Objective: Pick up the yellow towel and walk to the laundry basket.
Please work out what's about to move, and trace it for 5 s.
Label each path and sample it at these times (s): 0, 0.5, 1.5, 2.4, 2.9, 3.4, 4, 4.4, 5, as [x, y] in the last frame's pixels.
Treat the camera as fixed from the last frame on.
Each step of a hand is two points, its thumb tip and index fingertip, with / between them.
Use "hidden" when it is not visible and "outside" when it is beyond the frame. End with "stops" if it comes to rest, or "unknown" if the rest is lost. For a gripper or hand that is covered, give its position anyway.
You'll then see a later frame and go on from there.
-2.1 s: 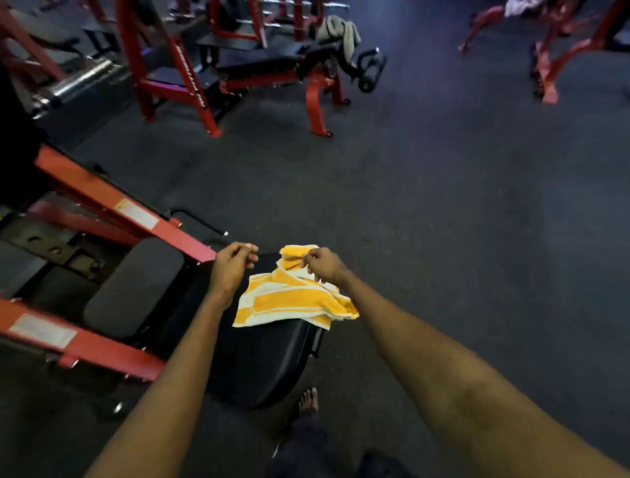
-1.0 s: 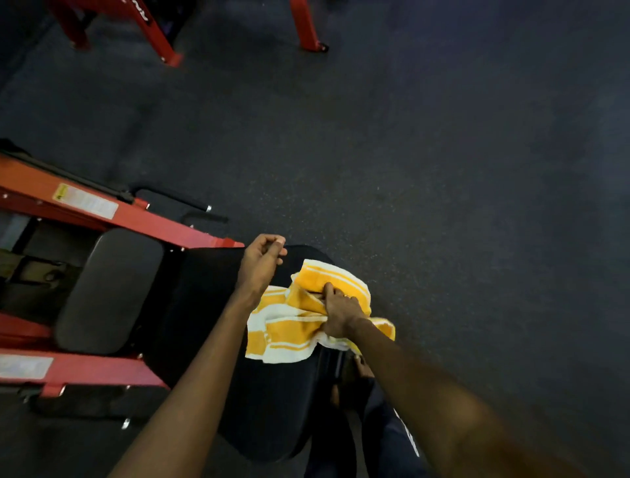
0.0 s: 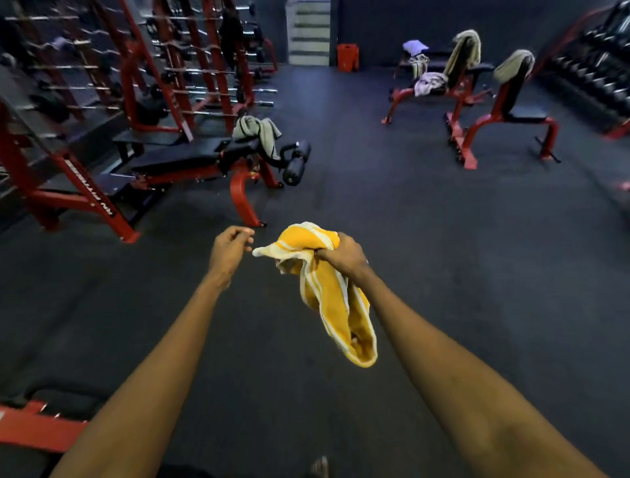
yellow and white striped towel: [330, 286] [330, 195] [316, 119] [294, 104] [287, 109] [289, 112] [320, 89] [347, 73] [363, 57]
grey towel with black trim: [258, 133] [258, 133] [258, 133] [258, 133] [259, 133] [260, 131] [300, 78] [324, 63] [338, 50]
left hand: [249, 229]/[256, 230] [273, 142]/[277, 143] [278, 88]/[280, 90] [263, 90]/[261, 92] [262, 115]/[241, 113] [261, 108]/[255, 115] [298, 58]/[298, 57] [322, 41]/[322, 40] [339, 29]/[333, 24]
right hand: [316, 247]/[326, 237] [327, 152]/[339, 149] [310, 80]/[318, 78] [289, 73]/[296, 73] [281, 83]/[287, 84] [284, 85]/[289, 86] [322, 57]/[328, 59] [349, 44]/[355, 46] [365, 31]/[371, 34]

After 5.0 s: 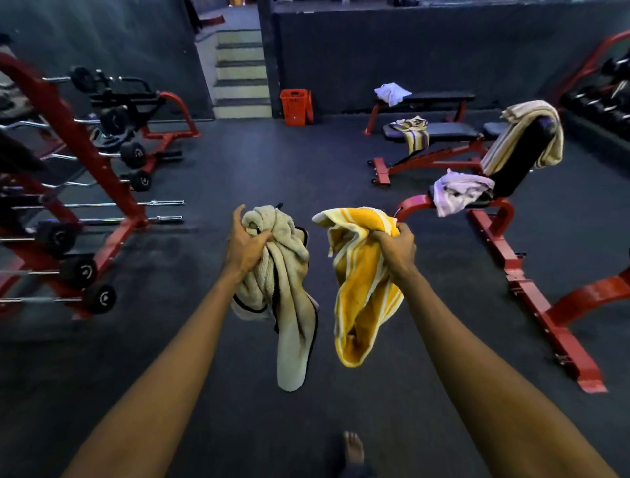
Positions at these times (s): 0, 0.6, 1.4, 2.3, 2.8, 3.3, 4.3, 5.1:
yellow and white striped towel: [364, 276] [361, 166] [328, 112] [313, 75] [308, 65] [303, 58] [295, 54] [291, 61]
grey towel with black trim: [279, 278] [302, 184] [288, 127] [283, 90] [280, 85] [283, 75] stops
left hand: [271, 229]/[249, 204] [296, 140]/[290, 131] [289, 90]/[284, 87] [282, 56]/[278, 55] [280, 49]/[277, 51] [281, 41]/[278, 44] stops
right hand: [372, 225]/[389, 219] [364, 133]/[375, 130] [329, 89]/[337, 89] [313, 59]/[320, 59] [309, 52]/[313, 53] [302, 47]/[307, 48] [294, 46]/[299, 48] [290, 61]/[294, 63]

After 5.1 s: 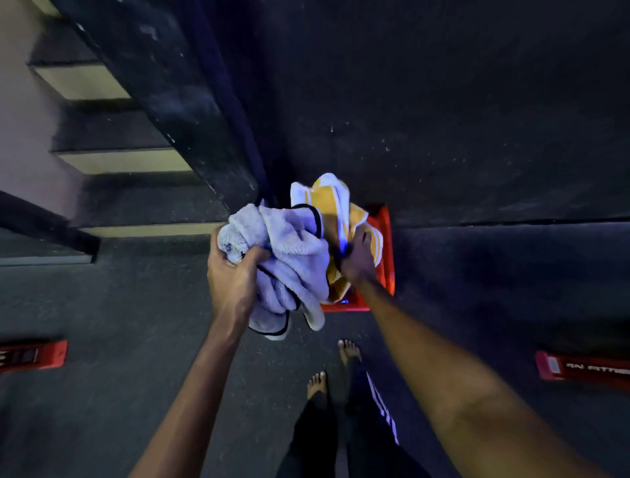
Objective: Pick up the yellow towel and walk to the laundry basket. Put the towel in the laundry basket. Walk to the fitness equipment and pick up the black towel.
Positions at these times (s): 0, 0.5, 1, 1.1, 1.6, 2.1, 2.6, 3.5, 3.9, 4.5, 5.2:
grey towel with black trim: [282, 261] [339, 216] [336, 277] [329, 279] [329, 279] [329, 279] hidden hidden hidden hidden hidden
left hand: [263, 250]/[250, 238] [339, 207]/[325, 181] [330, 235]/[340, 228] [316, 232]/[330, 220] [178, 229]/[191, 215] outside unknown

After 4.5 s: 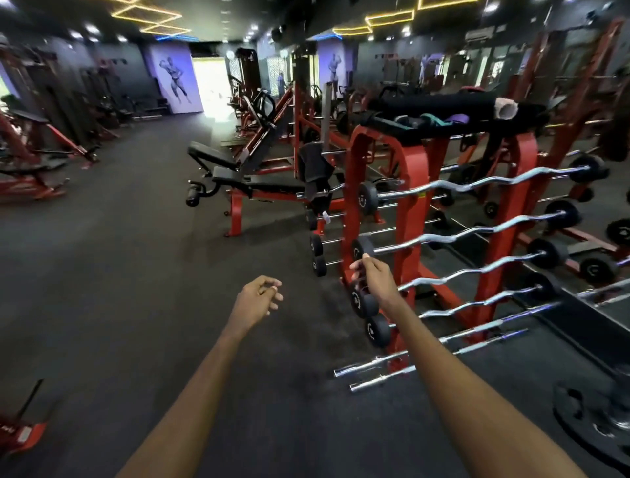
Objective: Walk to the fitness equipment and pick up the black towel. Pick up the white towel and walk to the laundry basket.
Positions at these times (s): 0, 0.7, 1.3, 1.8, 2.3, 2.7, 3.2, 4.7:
black towel with white tag: [316, 171] [316, 171] [316, 171] [316, 171] [312, 172] [304, 165] [248, 164] [96, 180]
left hand: [268, 288]/[278, 287] [242, 206]/[248, 205] [244, 172]/[248, 172] [250, 154]/[253, 154] [258, 149]/[261, 149] [253, 147]/[256, 146] [206, 149]/[210, 149] [33, 180]/[34, 179]
right hand: [361, 255]/[348, 270] [302, 191]/[294, 200] [291, 161]/[285, 167] [292, 148]/[293, 153] [302, 151]/[312, 147] [295, 136]/[300, 137] [232, 135]/[241, 142] [73, 154]/[78, 158]

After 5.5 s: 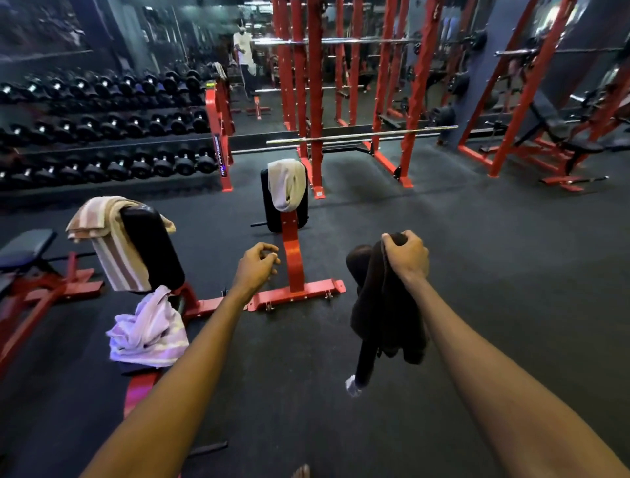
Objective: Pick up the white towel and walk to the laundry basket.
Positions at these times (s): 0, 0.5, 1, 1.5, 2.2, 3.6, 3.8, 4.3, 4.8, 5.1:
black towel with white tag: [386, 301] [347, 224] [338, 183] [325, 163] [317, 156] [216, 220] [206, 242] [143, 289] outside outside
off-white towel: [286, 183] [286, 183] [286, 183] [286, 183] [287, 176] [190, 263] [179, 297] [107, 376] outside outside
left hand: [269, 256]/[277, 252] [275, 196]/[279, 196] [287, 170]/[288, 170] [292, 156]/[282, 154] [288, 164]/[285, 162] [177, 227]/[160, 233] [161, 258]/[142, 267] [68, 341]/[44, 355] outside outside
right hand: [386, 233]/[392, 241] [348, 177]/[353, 186] [335, 149]/[338, 157] [324, 137]/[327, 144] [314, 134]/[317, 140] [182, 176]/[179, 185] [165, 196]/[164, 207] [71, 248]/[77, 259] outside outside

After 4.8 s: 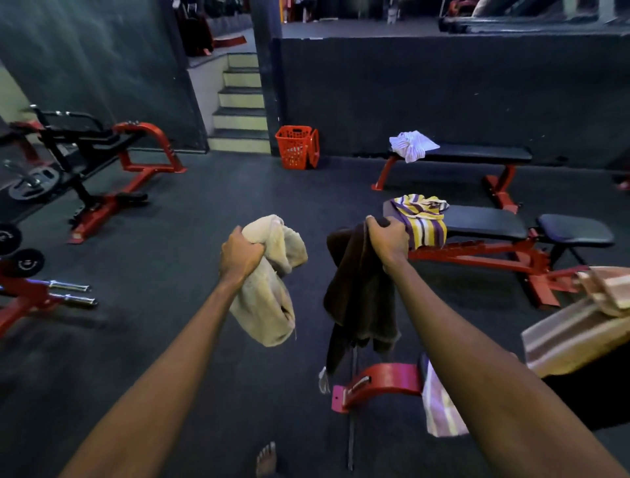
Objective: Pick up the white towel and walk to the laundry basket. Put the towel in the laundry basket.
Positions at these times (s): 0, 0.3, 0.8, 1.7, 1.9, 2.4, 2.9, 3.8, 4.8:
black towel with white tag: [361, 289] [322, 233] [290, 178] [277, 116] [279, 111] [288, 97] [291, 90] [290, 90] [297, 114]
off-white towel: [267, 280] [245, 237] [238, 185] [243, 125] [247, 119] [260, 102] [267, 94] [274, 91] [293, 118]
left hand: [260, 246]/[253, 237] [234, 201]/[231, 195] [230, 159]/[228, 154] [238, 103]/[238, 102] [243, 100]/[243, 99] [256, 86]/[255, 86] [265, 79]/[264, 79] [272, 80]/[271, 81] [297, 110]/[296, 113]
right hand: [369, 214]/[369, 226] [328, 176]/[330, 186] [297, 138]/[300, 146] [282, 92]/[284, 98] [284, 89]/[285, 95] [290, 79]/[293, 84] [293, 73]/[296, 78] [293, 79]/[293, 84] [304, 112]/[304, 115]

